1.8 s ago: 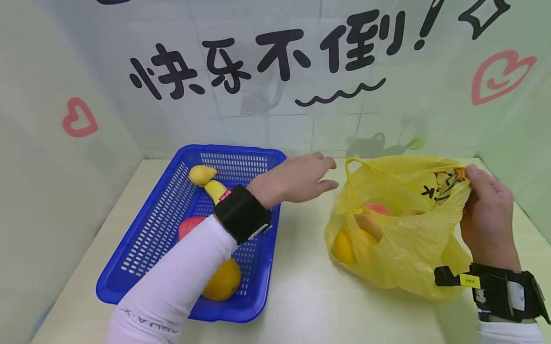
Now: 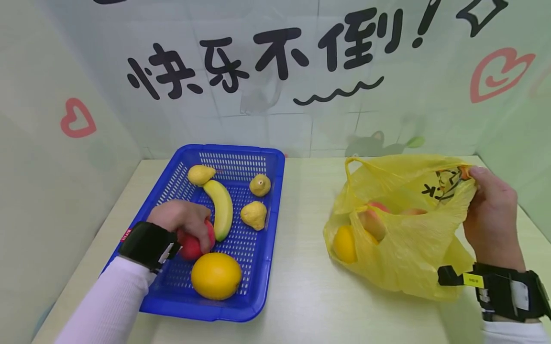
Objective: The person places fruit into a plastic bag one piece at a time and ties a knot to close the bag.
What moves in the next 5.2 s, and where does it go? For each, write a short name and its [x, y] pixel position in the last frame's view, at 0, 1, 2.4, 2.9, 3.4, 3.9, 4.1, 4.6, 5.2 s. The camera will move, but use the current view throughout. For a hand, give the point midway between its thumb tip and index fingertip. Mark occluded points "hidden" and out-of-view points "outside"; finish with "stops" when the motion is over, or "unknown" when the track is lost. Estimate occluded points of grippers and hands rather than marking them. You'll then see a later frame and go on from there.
red apple: [196, 239] [219, 204] [347, 187] [369, 193] [371, 192] [372, 191] [370, 187] [359, 185] [362, 189]
left hand: [206, 240] [227, 203] [345, 188] [365, 192] [368, 191] [368, 183] [366, 178] [357, 181] [360, 185]
right hand: [453, 170] [456, 168] [454, 172] [452, 170] [452, 169] [448, 170] [444, 171] [436, 173] [430, 174]

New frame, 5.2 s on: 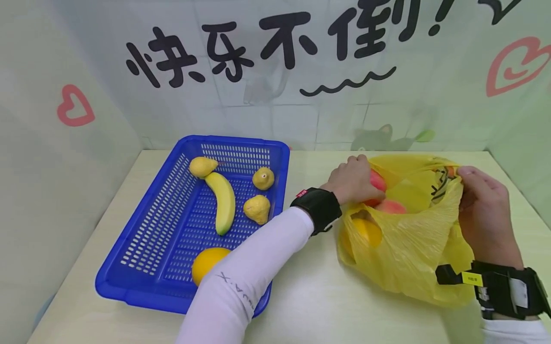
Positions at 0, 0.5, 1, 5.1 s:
red apple: [372, 186] [408, 192] [404, 187] [377, 191]
left hand: [368, 182] [399, 191] [403, 176] [226, 164]

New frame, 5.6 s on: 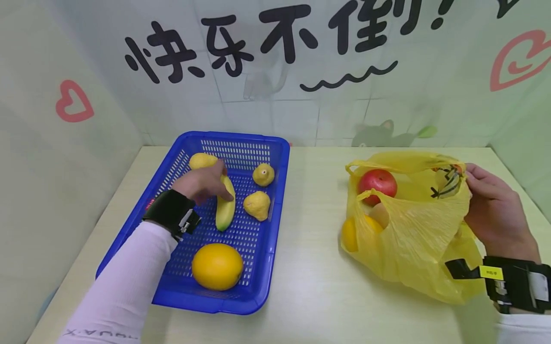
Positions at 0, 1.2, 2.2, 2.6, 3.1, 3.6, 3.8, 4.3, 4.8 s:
banana: [226, 200] [222, 192] [224, 177] [237, 153] [263, 153] [302, 167] [318, 170] [365, 182] [391, 195]
left hand: [229, 185] [234, 184] [236, 164] [246, 140] [265, 143] [305, 163] [320, 168] [363, 182] [386, 196]

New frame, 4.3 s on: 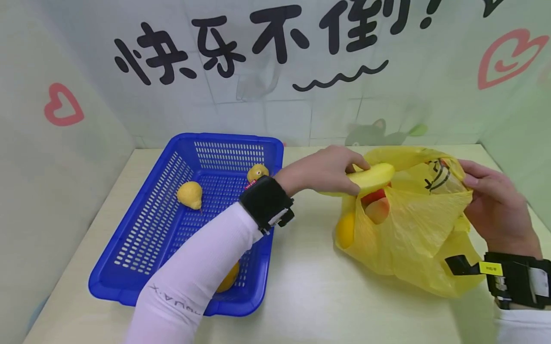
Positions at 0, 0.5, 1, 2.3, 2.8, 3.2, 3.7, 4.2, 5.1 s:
banana: [358, 181] [384, 193] [387, 198] hidden hidden hidden [413, 191] stops
left hand: [357, 180] [379, 194] [378, 196] [406, 201] [405, 197] [407, 199] [403, 188] [356, 168] [233, 246]
right hand: [443, 171] [443, 169] [442, 164] [443, 166] [444, 167] [444, 166] [445, 166] [449, 168] [454, 170]

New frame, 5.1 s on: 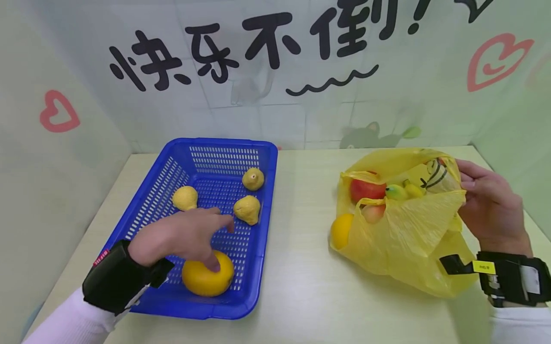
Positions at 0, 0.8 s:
left hand: [228, 249] [218, 276]

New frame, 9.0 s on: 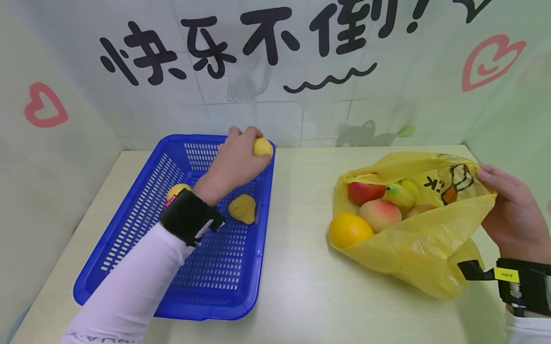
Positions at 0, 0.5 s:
small yellow pear: [262, 149] [314, 149]
left hand: [262, 147] [313, 147]

